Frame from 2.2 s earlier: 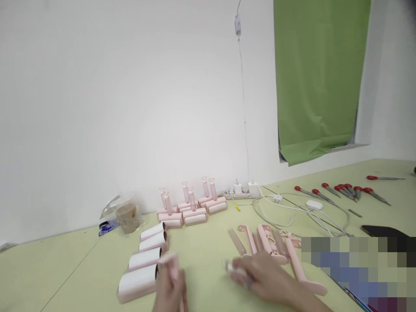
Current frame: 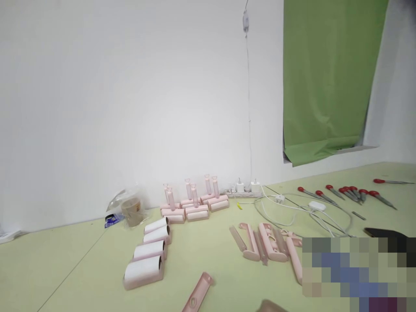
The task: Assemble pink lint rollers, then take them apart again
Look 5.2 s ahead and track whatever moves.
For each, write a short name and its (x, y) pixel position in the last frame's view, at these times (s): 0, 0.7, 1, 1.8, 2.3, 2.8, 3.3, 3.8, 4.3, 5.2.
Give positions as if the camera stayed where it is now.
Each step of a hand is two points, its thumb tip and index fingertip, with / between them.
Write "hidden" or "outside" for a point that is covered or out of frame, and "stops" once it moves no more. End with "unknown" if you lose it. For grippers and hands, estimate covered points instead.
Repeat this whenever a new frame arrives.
pink roller frame: (198, 293) (198, 293) (204, 303) outside (235, 247) (235, 243) stops
white lint roll: (197, 215) (197, 215) (197, 215) (197, 215) (197, 215) (196, 220) (207, 263) (192, 274) (196, 294) (201, 297)
translucent pink roller cover: (197, 218) (197, 218) (197, 218) (197, 218) (197, 218) (196, 223) (209, 266) (205, 249) stops
pink roller frame: (196, 209) (196, 209) (196, 209) (196, 209) (196, 209) (195, 213) (205, 251) (199, 284) (208, 296) (213, 306)
clear tube handle: (195, 198) (195, 198) (195, 198) (195, 198) (195, 198) (197, 202) (205, 232) (228, 300) (234, 296) hidden
pink heart-shaped cap: (194, 187) (194, 187) (194, 187) (194, 187) (194, 187) (195, 191) (203, 218) outside (259, 302) (267, 311)
clear-handled screwdriver: hidden hidden (270, 226) (257, 228) (235, 215) (224, 224) (213, 234) (229, 245) (255, 263) (235, 304)

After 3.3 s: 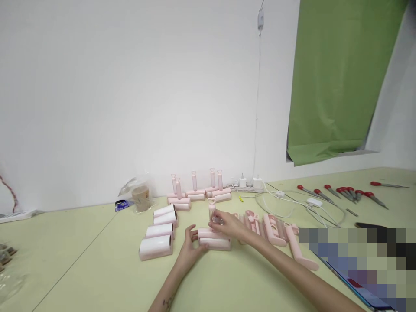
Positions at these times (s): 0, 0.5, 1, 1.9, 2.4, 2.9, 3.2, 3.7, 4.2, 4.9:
white lint roll: (214, 243) (203, 248) (206, 265) (209, 270) (205, 268) (197, 256) (199, 256) (201, 256) (200, 251) (210, 213)
translucent pink roller cover: (214, 247) (212, 232) stops
pink roller frame: (213, 233) (210, 255) (218, 264) (222, 272) (221, 271) (225, 270) stops
clear tube handle: (213, 218) (234, 269) (238, 269) hidden hidden (242, 279) stops
pink heart-shaped cap: (212, 205) (259, 284) (260, 270) (266, 278) (269, 283) hidden hidden hidden hidden (272, 289)
clear-handled screwdriver: (218, 220) (234, 229) (258, 242) (238, 276) (230, 285) (241, 253) (240, 258) (241, 254) (236, 248) (228, 192)
left hand: (208, 244)/(201, 229) (192, 231)/(201, 237) (215, 261)/(211, 241) (217, 254)/(211, 247) (216, 251)/(207, 248) (207, 246)/(198, 241) (208, 249)/(202, 242) (212, 248)/(203, 242) (211, 241)/(203, 236) (213, 216)/(213, 208)
right hand: (212, 223)/(214, 223) (225, 266)/(213, 256) (239, 230)/(238, 242) (223, 261)/(213, 255) (219, 266)/(209, 249) (224, 247)/(219, 248) (223, 251)/(218, 254) (223, 245)/(219, 249) (221, 236)/(217, 242) (217, 188)/(223, 194)

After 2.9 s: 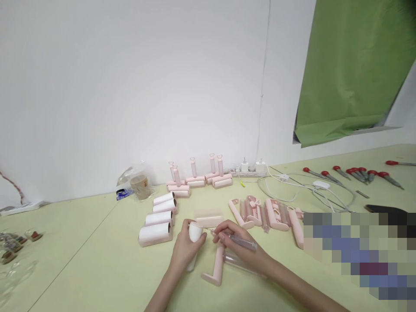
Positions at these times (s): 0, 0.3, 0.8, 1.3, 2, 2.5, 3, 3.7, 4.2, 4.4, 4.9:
white lint roll: (194, 243) (196, 243) (197, 243) (198, 238) (207, 201) (200, 189) (211, 213) (211, 214) (153, 258) (152, 246) (150, 246)
translucent pink roller cover: (209, 218) (209, 218) (209, 218) (209, 218) (209, 218) (209, 218) (209, 218) (211, 223) (154, 271) (151, 260) (150, 257)
pink roller frame: (218, 263) (218, 263) (218, 263) (218, 263) (218, 263) (218, 263) (218, 263) (218, 263) (219, 260) (216, 257) (218, 255)
clear tube handle: (238, 263) (238, 263) (238, 263) (238, 263) (238, 263) (238, 263) (238, 263) (238, 263) (238, 262) (236, 257) (237, 254)
clear-handled screwdriver: (239, 241) (238, 246) (239, 242) (233, 236) (227, 179) (236, 184) (248, 191) (259, 228) (271, 243) (265, 241) (259, 226)
left hand: (205, 232)/(196, 227) (206, 235)/(199, 228) (210, 235)/(201, 229) (209, 228)/(201, 223) (211, 203)/(211, 196) (206, 184)/(196, 176) (217, 217)/(220, 202) (221, 219)/(219, 202) (158, 261)/(165, 242) (166, 247)/(160, 223) (227, 241)/(224, 241)
right hand: (221, 235)/(216, 236) (219, 239)/(215, 242) (220, 233)/(216, 237) (218, 225)/(214, 229) (215, 175)/(221, 181) (203, 210)/(202, 192) (255, 167)/(250, 165) (253, 197)/(247, 196) (235, 274)/(235, 257) (234, 257)/(238, 256) (230, 257)/(232, 251)

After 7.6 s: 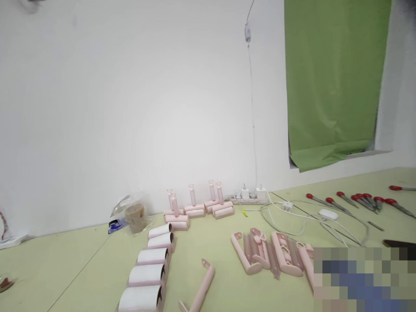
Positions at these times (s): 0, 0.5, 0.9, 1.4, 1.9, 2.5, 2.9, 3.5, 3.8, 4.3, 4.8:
pink roller frame: (202, 289) (202, 289) (202, 289) (211, 270) (235, 244) (228, 241) stops
pink heart-shaped cap: hidden hidden (274, 299) (280, 294) (285, 290) stops
white lint roll: (224, 211) (224, 211) (224, 211) (224, 211) (224, 211) (221, 213) (221, 276) (215, 264) (203, 298) (211, 304) (213, 305)
translucent pink roller cover: (224, 215) (224, 215) (224, 215) (224, 215) (224, 215) (220, 217) (221, 285) (214, 281) (220, 267) stops
pink roller frame: (222, 206) (222, 206) (222, 206) (222, 206) (222, 206) (220, 207) (222, 265) (226, 259) (213, 295) (223, 309) (224, 311)
clear handle with pink heart cap: (220, 194) (220, 194) (220, 194) (220, 194) (220, 194) (219, 194) (230, 238) (268, 266) (239, 283) (243, 307) hidden
clear-handled screwdriver: hidden hidden (269, 258) (268, 249) (268, 242) (247, 248) (232, 252) (261, 273) (261, 282) (262, 299) (257, 294)

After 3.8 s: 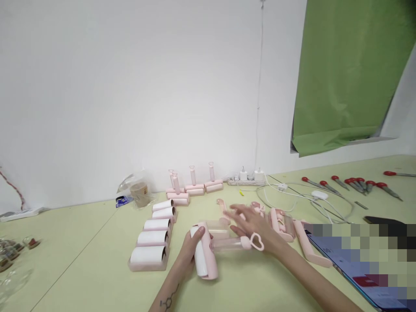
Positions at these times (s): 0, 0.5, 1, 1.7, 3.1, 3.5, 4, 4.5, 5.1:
white lint roll: (200, 254) (206, 258) (207, 259) (206, 252) (201, 232) (211, 201) (210, 200) (195, 217) (188, 209)
translucent pink roller cover: (216, 230) (216, 230) (216, 230) (216, 230) (216, 230) (216, 230) (216, 230) (196, 224) (188, 214)
pink roller frame: (209, 251) (216, 261) (217, 262) (218, 263) (220, 278) (220, 278) (220, 278) (220, 278) (214, 261)
clear handle with pink heart cap: (231, 243) (233, 260) hidden hidden (246, 283) (246, 283) (246, 283) (246, 283) (226, 257)
clear-handled screwdriver: (250, 242) (250, 254) (246, 251) hidden (243, 227) (223, 199) (234, 201) (244, 202) hidden
left hand: (205, 227)/(209, 236) (217, 243)/(215, 237) (218, 242)/(216, 237) (215, 236)/(207, 234) (208, 233)/(203, 230) (218, 203)/(212, 197) (214, 203)/(209, 192) (203, 219)/(204, 212) (211, 238)/(216, 258)
right hand: (233, 227)/(225, 214) (226, 244)/(223, 253) (225, 245)/(220, 247) unknown

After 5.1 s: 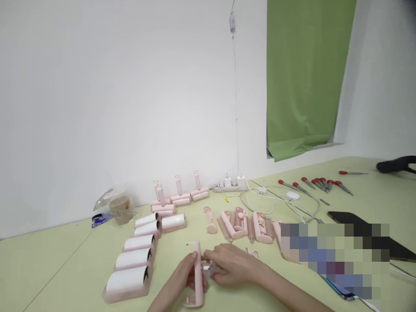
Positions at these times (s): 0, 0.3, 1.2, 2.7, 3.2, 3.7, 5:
pink roller frame: (198, 275) (195, 271) (193, 229) (210, 242) stops
clear handle with pink heart cap: (211, 268) (210, 281) (243, 237) hidden hidden (169, 275) (177, 237)
clear-handled screwdriver: hidden hidden hidden (209, 268) (239, 239) (263, 216) hidden
left hand: (196, 250)/(202, 271) (201, 258)/(201, 263) (197, 228)/(196, 227) (218, 286)/(220, 290) (207, 271)/(206, 261) (174, 271)/(176, 262) (219, 241)/(213, 229)
right hand: (217, 276)/(211, 268) (210, 289)/(203, 279) (241, 248)/(234, 233) (204, 259)/(206, 263) unknown

